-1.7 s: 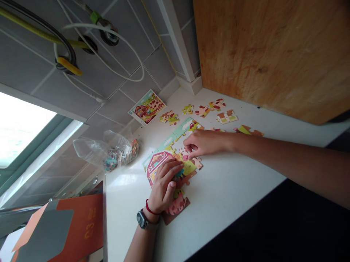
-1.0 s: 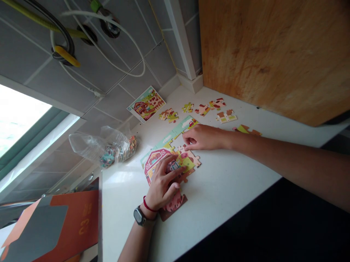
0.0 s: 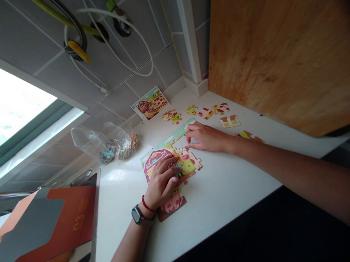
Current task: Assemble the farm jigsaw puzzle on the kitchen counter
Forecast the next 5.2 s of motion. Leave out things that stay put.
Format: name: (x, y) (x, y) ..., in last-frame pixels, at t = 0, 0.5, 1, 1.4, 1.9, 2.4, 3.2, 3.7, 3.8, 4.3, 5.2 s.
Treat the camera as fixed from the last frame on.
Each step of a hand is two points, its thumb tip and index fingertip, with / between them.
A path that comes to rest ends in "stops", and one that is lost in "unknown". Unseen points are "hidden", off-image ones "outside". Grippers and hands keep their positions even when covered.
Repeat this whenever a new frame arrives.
green puzzle piece with sheep: (176, 119) (176, 119) (176, 119) (176, 119) (176, 119) (176, 119) (181, 114) (188, 137) stops
left hand: (177, 178)/(182, 173) (177, 169)/(172, 153) stops
right hand: (187, 146)/(190, 145) (194, 125)/(192, 119) (204, 100)/(203, 95) (204, 100)/(207, 94) (196, 112)/(207, 113) (190, 115)/(190, 110) (178, 119)/(176, 113) (193, 140)/(184, 134) (192, 141)/(183, 134) (192, 141)/(184, 132) (190, 136)/(183, 130)

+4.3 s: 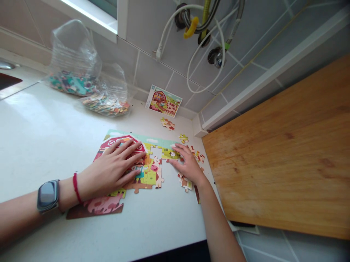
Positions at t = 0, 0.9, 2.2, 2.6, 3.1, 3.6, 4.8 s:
right hand: (170, 160)/(170, 147) (172, 155)/(171, 146) (182, 148)/(177, 144) (184, 149)/(178, 144) (180, 150)/(177, 145) (167, 165)/(171, 146) (172, 161)/(173, 148)

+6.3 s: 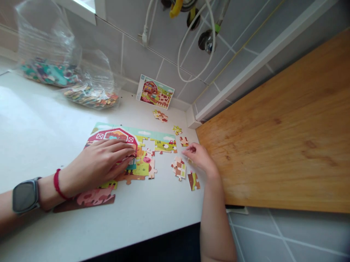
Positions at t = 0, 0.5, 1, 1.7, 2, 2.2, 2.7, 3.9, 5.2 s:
pink puzzle piece with brown cow spots: (163, 117) (163, 117) (163, 117) (163, 117) (163, 117) (163, 117) (163, 117) (167, 118) (156, 157)
puzzle piece with white fence: (179, 168) (178, 164) (168, 158) (169, 161) stops
left hand: (130, 161)/(137, 153) (132, 162)/(139, 154) (133, 163)/(140, 152) (131, 164)/(138, 155) (132, 165)/(138, 155) (132, 164)/(138, 154) (131, 161)/(139, 153) (128, 155)/(138, 152) (133, 166)/(143, 165)
right hand: (182, 153)/(185, 150) (174, 169)/(175, 157) (167, 164)/(161, 151) (183, 146)/(186, 137) (182, 149)/(184, 142) (184, 172)/(184, 156) (187, 177)/(186, 162) (163, 123)/(168, 114) (158, 158)/(158, 151)

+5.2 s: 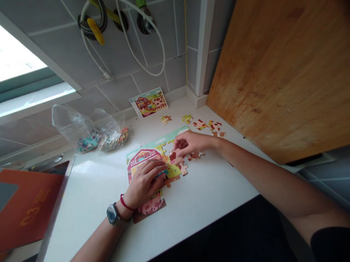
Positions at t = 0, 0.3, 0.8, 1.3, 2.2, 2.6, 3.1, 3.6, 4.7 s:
pink puzzle piece with brown cow spots: (176, 156) (186, 156) (186, 152) (183, 153) (187, 153) (187, 153) (198, 137) (196, 151) (181, 154)
right hand: (177, 157)/(175, 150) (191, 162)/(192, 152) (187, 154)/(185, 146) (186, 151)/(185, 148) (187, 151)/(195, 150) (187, 149)/(195, 148) (193, 129)/(192, 130) (202, 159)/(199, 152) (190, 153)/(185, 152)

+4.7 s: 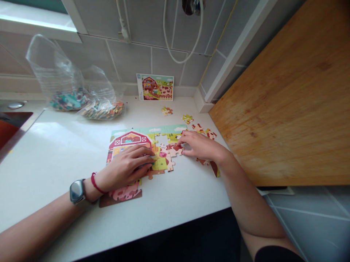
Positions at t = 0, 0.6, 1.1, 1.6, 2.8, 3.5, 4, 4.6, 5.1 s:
right hand: (182, 152)/(178, 149) (177, 155)/(169, 148) (175, 154)/(172, 151) (178, 145)/(175, 132) (194, 123)/(193, 126) (200, 130)/(200, 126) (206, 139)/(207, 129) (203, 145)/(204, 138) (211, 165)/(215, 153)

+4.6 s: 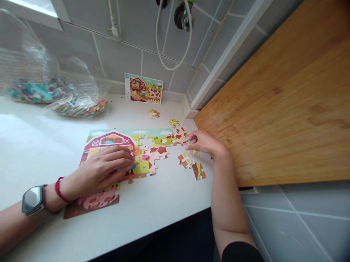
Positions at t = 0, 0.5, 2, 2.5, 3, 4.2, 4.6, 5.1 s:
puzzle piece with white fence: (185, 161) (185, 161) (175, 147) (179, 166) (177, 151) (165, 162) (163, 165) (170, 175)
left hand: (128, 168)/(136, 166) (126, 169)/(135, 167) (127, 164)/(128, 165) (124, 159)/(128, 159) (122, 156)/(129, 155) stops
right hand: (186, 148)/(188, 142) (193, 167)/(197, 157) (174, 151)/(176, 140) (178, 160)/(188, 167) (178, 148)/(180, 144) (168, 158)/(169, 157) (166, 162)/(168, 161) (175, 158)/(182, 159)

